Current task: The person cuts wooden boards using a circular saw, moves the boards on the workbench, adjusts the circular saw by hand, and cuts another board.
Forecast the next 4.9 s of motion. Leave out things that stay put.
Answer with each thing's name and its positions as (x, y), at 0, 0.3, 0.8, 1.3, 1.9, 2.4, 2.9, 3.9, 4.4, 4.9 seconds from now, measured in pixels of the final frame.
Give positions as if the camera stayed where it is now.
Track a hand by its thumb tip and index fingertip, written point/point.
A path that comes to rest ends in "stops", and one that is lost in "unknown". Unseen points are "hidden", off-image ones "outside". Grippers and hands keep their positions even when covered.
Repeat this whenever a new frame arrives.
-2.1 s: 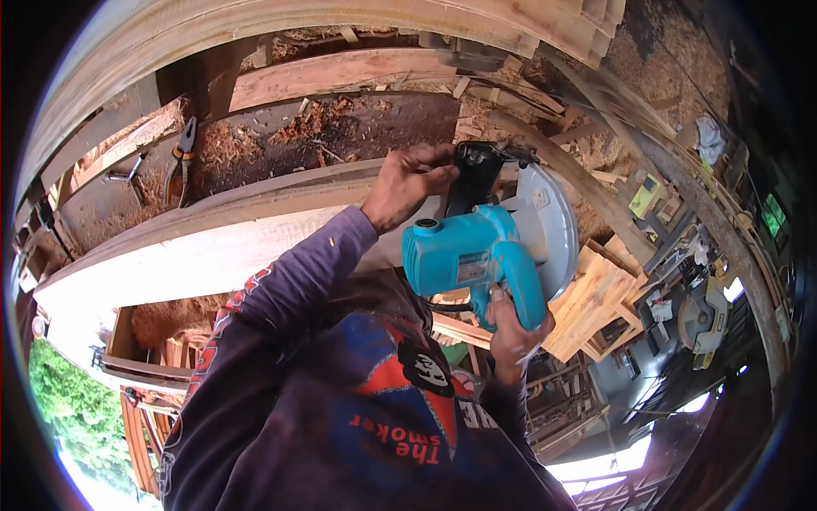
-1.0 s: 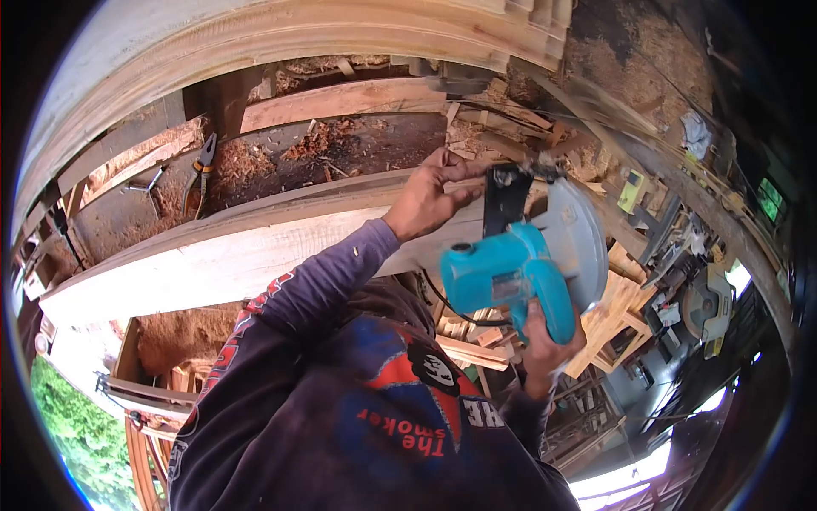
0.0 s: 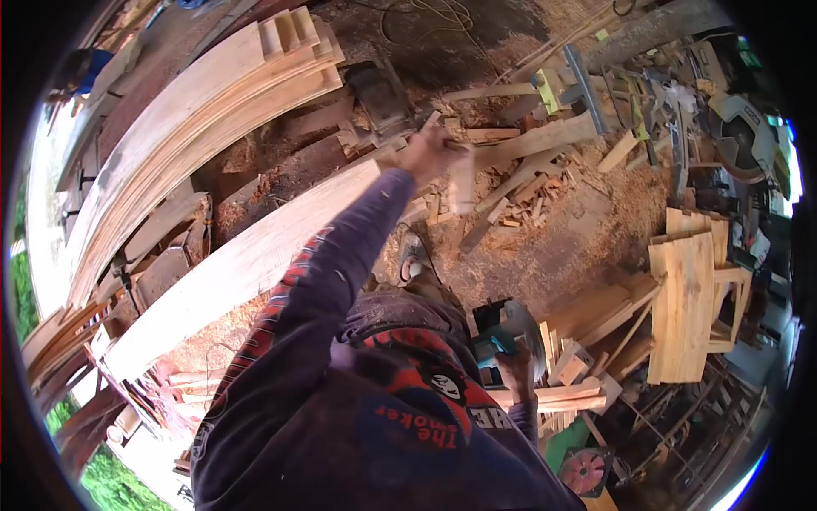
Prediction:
teal circular saw: (507, 339) (514, 331) (492, 319) (397, 371) (368, 377) (349, 378) (250, 353) (255, 338) (286, 317) (290, 311)
long pale wooden board: (243, 264) (243, 264) (243, 264) (243, 264) (243, 264) (200, 293) (183, 316) (216, 315) (209, 307) (216, 314)
left hand: (467, 156)/(457, 147) (455, 279)/(447, 250) (252, 355)/(262, 353) (185, 373)/(202, 357) (162, 322)/(150, 323) (157, 294)/(158, 298) (139, 307)/(145, 311) (163, 303)/(165, 310) (150, 344)/(151, 345) (179, 346)/(182, 341)
right hand: (500, 353)/(504, 345) (510, 344)/(512, 335) (490, 334)/(491, 324) (399, 386)/(401, 377) (367, 390)/(369, 381) (342, 388)/(348, 380) (242, 375)/(258, 372) (248, 364)/(258, 360) (280, 348)/(286, 343) (290, 345)/(298, 339)

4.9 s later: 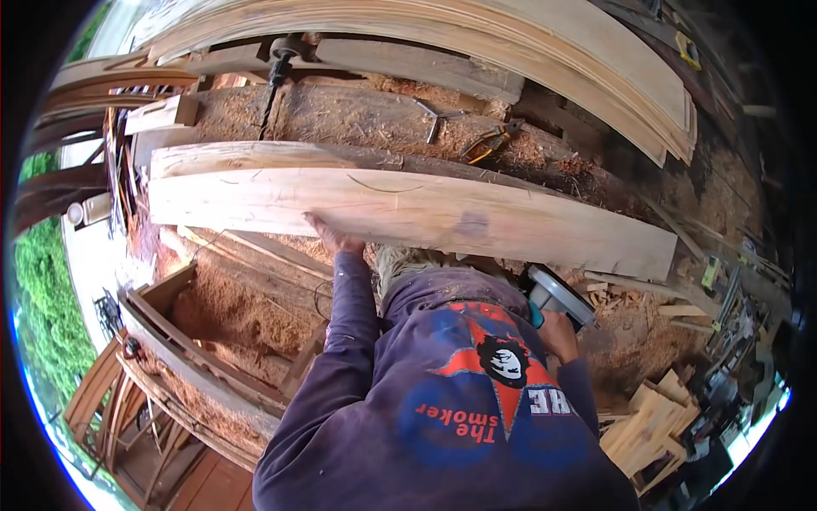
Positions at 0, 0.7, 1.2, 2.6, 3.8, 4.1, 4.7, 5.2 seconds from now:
teal circular saw: (557, 298) (541, 300) (541, 297) (525, 327) (516, 342) (515, 358) (521, 343) (506, 371)
long pale wooden board: (402, 212) (357, 210) (339, 204) (413, 233) (364, 285) (323, 301) (281, 263) (381, 196)
left hand: (328, 213)/(321, 205) (299, 237)/(317, 219) (297, 234)/(328, 222) (280, 229)/(300, 209) (286, 268)/(245, 256) (319, 298)/(258, 307) (366, 299)/(316, 282) (400, 295)/(424, 231)
right hand: (533, 324)/(536, 321) (516, 318)/(524, 319) (527, 315)/(527, 314) (491, 343)/(496, 341) (492, 353)/(494, 353) (493, 357)/(495, 353) (499, 345)/(500, 340) (490, 363)/(492, 357)

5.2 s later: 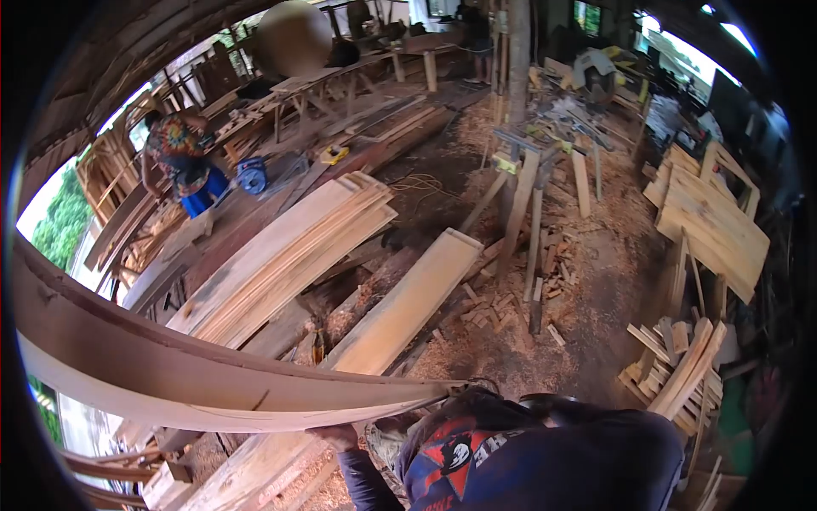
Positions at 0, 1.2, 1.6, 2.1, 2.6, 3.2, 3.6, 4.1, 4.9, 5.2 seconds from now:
teal circular saw: (546, 404) (561, 416) (552, 398) (519, 403) (485, 406) (480, 432) (479, 411) (519, 392) (553, 270) (493, 208)
long pale wooden board: (236, 390) (417, 208) (503, 328) (398, 396) (357, 396) (365, 358) (235, 342) (322, 370) (386, 277) (382, 282)
left hand: (301, 433)/(296, 401) (361, 425)/(341, 413) (433, 400)/(403, 408) (398, 360)/(378, 387) (363, 348)/(349, 373) (330, 354)/(325, 378) (233, 291)/(231, 296) (364, 353)/(350, 347) (443, 227)/(424, 218) (454, 219)/(428, 215)
right hand: (527, 419)/(525, 416) (552, 414)/(550, 411) (548, 398)/(548, 394) (503, 409)/(503, 406) (482, 416)/(484, 413) (472, 437)/(478, 434) (465, 424)/(464, 415) (509, 404)/(504, 397) (562, 281)/(563, 274) (505, 211)/(506, 208)

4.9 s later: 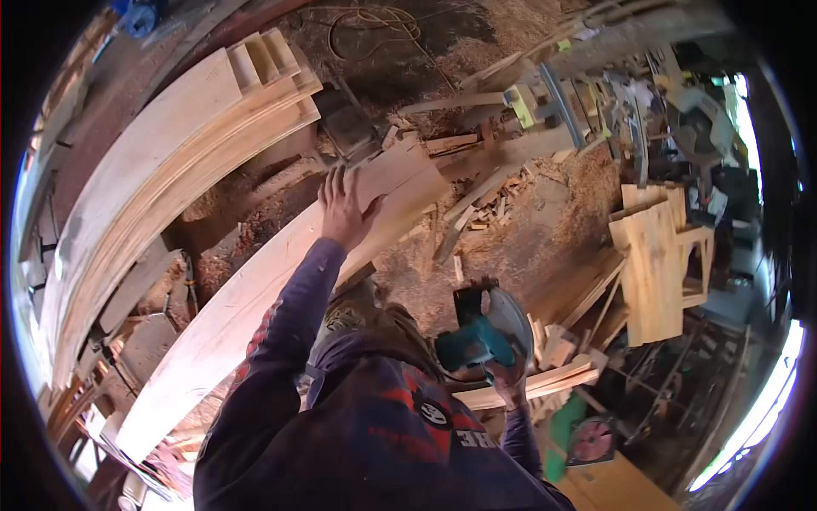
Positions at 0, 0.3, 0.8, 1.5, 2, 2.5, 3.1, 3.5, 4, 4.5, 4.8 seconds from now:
teal circular saw: (485, 337) (465, 239) (434, 221) (437, 225) (431, 221) (432, 220) (431, 221) (432, 221) (424, 213) (421, 207) (420, 203)
left hand: (377, 205)/(352, 175) (401, 192)/(365, 156) (408, 199)/(373, 162) (409, 203)/(374, 161) (407, 200)/(373, 162) (406, 199)/(373, 162) (402, 195)/(372, 161) (401, 195)/(372, 163) (397, 192)/(370, 168) (393, 182)/(363, 157) (392, 182)/(364, 156)
right hand: (483, 366)/(491, 350) (478, 278)/(483, 262) (449, 243)/(457, 236) (452, 247)/(458, 242) (447, 242)/(450, 237) (448, 243)/(450, 240) (448, 244)/(452, 240) (451, 240)/(452, 243) (443, 230)/(445, 231) (438, 232)/(441, 226) (439, 222)/(440, 221)

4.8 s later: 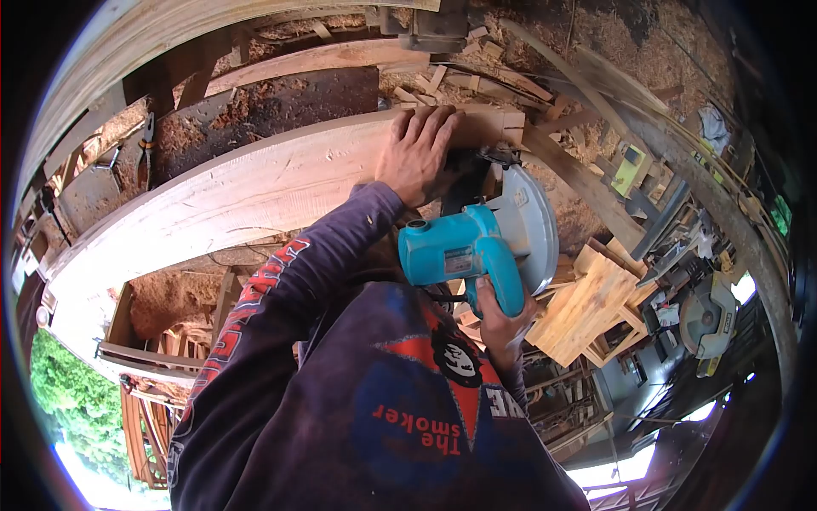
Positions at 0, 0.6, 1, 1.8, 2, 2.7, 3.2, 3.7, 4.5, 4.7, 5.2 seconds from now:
teal circular saw: (481, 236) (483, 230) (484, 221) (486, 206) (488, 200) (488, 188) (490, 181) (489, 170) (488, 154) (488, 146) (492, 118)
long pale wooden board: (245, 195) (245, 197) (243, 197) (240, 201) (239, 200) (233, 202) (233, 202) (229, 205) (226, 206) (226, 206) (218, 209)
left hand: (467, 166)/(459, 112) (464, 159)/(455, 111) (466, 149)/(454, 105) (464, 133)/(455, 105) (466, 128)/(454, 101) (459, 118)/(446, 92) (456, 117)/(445, 89) (451, 113)/(437, 95) (450, 103)/(438, 94) (448, 97)/(436, 97) (427, 74)/(436, 92)
right hand: (485, 280)/(486, 277) (482, 276)/(489, 270) (484, 269)/(491, 265) (486, 254)/(494, 251) (486, 251)/(491, 250) (488, 240)/(492, 240) (491, 232)/(496, 230) (496, 214)/(503, 214) (498, 199)/(502, 203) (500, 193)/(504, 193) (518, 158)/(520, 159)

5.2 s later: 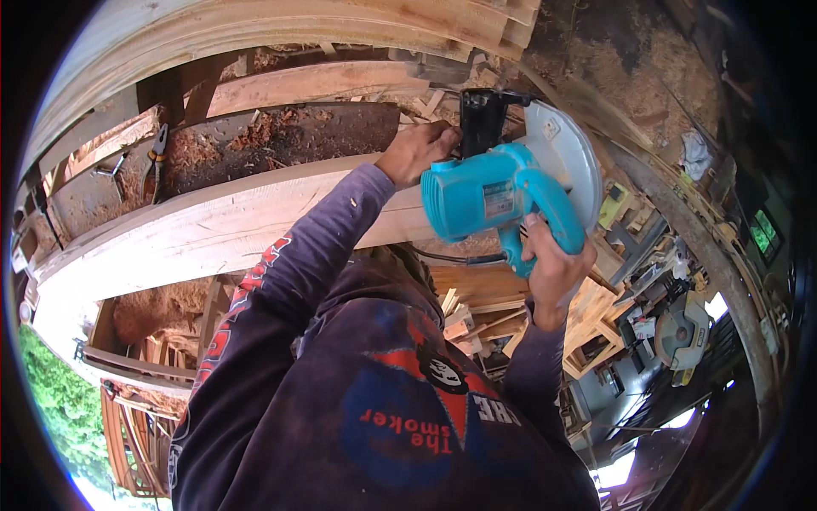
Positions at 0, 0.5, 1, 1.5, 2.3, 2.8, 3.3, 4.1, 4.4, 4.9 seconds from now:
teal circular saw: (513, 183) (574, 257) (479, 345) (456, 364) (464, 364) (411, 374) (340, 395) (290, 399) (258, 432) (227, 438)
small wooden offcut: hidden (525, 205) (530, 247) (519, 266) hidden hidden hidden hidden hidden hidden
left hand: (455, 129)/(455, 140) (442, 137)/(449, 140) (533, 198)/(525, 164) (508, 220)/(536, 182) (417, 271)/(446, 256) (260, 328)/(253, 321) (279, 337)/(278, 329) (305, 387)/(296, 395) (282, 410)/(275, 418) (288, 409)/(289, 414)
right hand: (531, 219)/(532, 219) (579, 298)/(582, 291) (476, 355)/(478, 350) (451, 370)/(453, 368) (460, 370)/(467, 363) (406, 380)/(412, 374) (346, 399)/(347, 395) (296, 404)/(291, 399) (265, 437)/(259, 434) (237, 432)/(235, 430)

